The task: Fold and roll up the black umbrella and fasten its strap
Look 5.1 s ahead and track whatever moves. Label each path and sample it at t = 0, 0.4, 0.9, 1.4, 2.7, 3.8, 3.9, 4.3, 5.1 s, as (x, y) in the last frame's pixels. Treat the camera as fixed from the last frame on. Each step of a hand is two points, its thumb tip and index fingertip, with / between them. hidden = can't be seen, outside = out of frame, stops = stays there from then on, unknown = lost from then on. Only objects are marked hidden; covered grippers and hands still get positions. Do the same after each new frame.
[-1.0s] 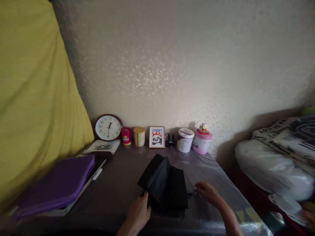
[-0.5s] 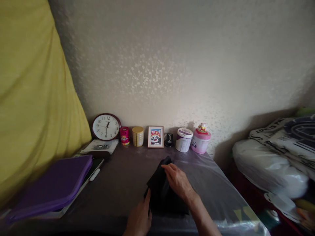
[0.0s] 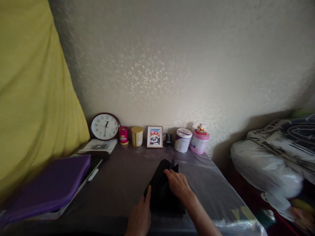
black folding umbrella: (162, 187) (163, 188) (164, 186) (164, 183) (165, 186) (162, 185) (161, 185) (162, 184) (160, 180)
left hand: (143, 209)/(149, 187) (146, 212)/(154, 190) (151, 213)/(152, 190) (152, 210)/(159, 189) (150, 212)/(158, 189) (152, 207)/(152, 187) (152, 206)/(153, 190) (152, 206)/(153, 191) (160, 200)/(160, 189)
right hand: (173, 177)/(165, 173) (164, 169)/(160, 167) (158, 174)/(155, 168) (164, 184)/(157, 184) (170, 159)/(169, 160) (158, 173)/(158, 169) (153, 174)/(154, 170) (147, 179)/(148, 173) (147, 182)/(143, 183)

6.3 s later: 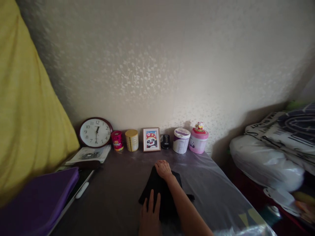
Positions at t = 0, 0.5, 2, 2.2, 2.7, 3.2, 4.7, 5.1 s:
black folding umbrella: (159, 189) (161, 192) (158, 195) (157, 194) (156, 197) (156, 193) (159, 195) (158, 196)
left hand: (151, 220)/(159, 194) (152, 221)/(158, 193) (148, 232)/(153, 206) (149, 230)/(153, 209) (148, 223)/(147, 204) (155, 217)/(156, 199) (147, 223)/(150, 193) (147, 223)/(150, 194)
right hand: (156, 163)/(155, 166) (184, 179)/(182, 182) (161, 168)/(161, 166) (154, 170)/(156, 167) (150, 174)/(148, 173) (146, 189)/(141, 188) (179, 180)/(177, 184) (176, 180)/(175, 182)

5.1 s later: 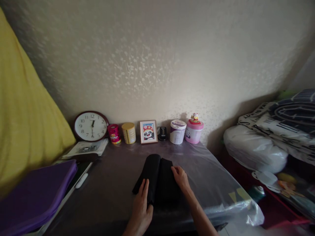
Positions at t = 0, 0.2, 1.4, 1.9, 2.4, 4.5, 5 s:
black folding umbrella: (156, 182) (156, 182) (153, 182) (152, 180) (153, 180) (166, 178) (157, 180)
left hand: (146, 205)/(148, 180) (146, 206)/(148, 181) (146, 208)/(148, 189) (151, 202)/(158, 189) (152, 192)/(154, 185) (144, 200)/(148, 166) (147, 200)/(148, 175)
right hand: (173, 167)/(172, 169) (174, 169)/(173, 171) (147, 161)/(150, 158) (146, 167)/(144, 165) (147, 169)/(143, 167) unknown

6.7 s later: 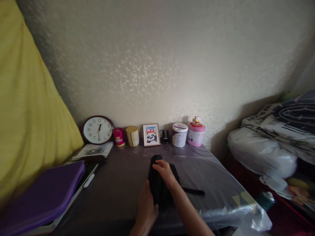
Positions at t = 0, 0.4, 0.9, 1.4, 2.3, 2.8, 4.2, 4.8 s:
left hand: (154, 206)/(150, 181) (152, 207)/(151, 191) (156, 195)/(159, 184) (154, 196)/(158, 182) (155, 196)/(154, 181) (156, 195)/(154, 180) (151, 200)/(153, 191) (154, 196)/(157, 182)
right hand: (153, 165)/(154, 163) (146, 171)/(147, 168) (147, 172)/(143, 172) (153, 166)/(150, 164) (167, 160)/(165, 157) (175, 173)/(174, 172) (148, 171)/(145, 173) (152, 172)/(148, 172)

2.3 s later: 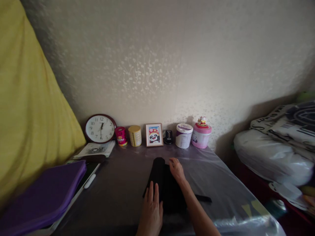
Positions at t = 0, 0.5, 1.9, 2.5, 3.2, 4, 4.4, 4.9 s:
left hand: (158, 201)/(157, 185) (159, 201)/(157, 184) (154, 206)/(156, 196) (157, 202)/(161, 186) (156, 202)/(159, 183) (158, 201)/(159, 183) stops
right hand: (171, 162)/(169, 159) (179, 177)/(178, 176) (151, 174)/(147, 176) (155, 175)/(151, 176) (168, 160)/(167, 158) (177, 176)/(176, 175) (174, 175)/(174, 177) (158, 167)/(159, 162)

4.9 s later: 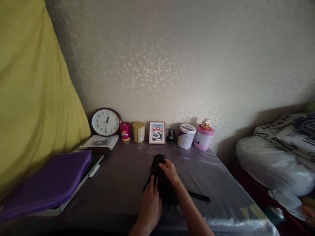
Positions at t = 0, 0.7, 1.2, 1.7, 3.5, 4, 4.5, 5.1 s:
left hand: (155, 197)/(159, 181) (155, 193)/(155, 188) (157, 193)/(159, 180) (152, 195)/(154, 177) (151, 193)/(148, 177) (154, 196)/(151, 179) (155, 197)/(151, 182) (151, 197)/(150, 198)
right hand: (160, 163)/(161, 159) (152, 165)/(149, 168) (154, 172)/(149, 173) (159, 160)/(156, 156) (164, 199)/(160, 183) unknown

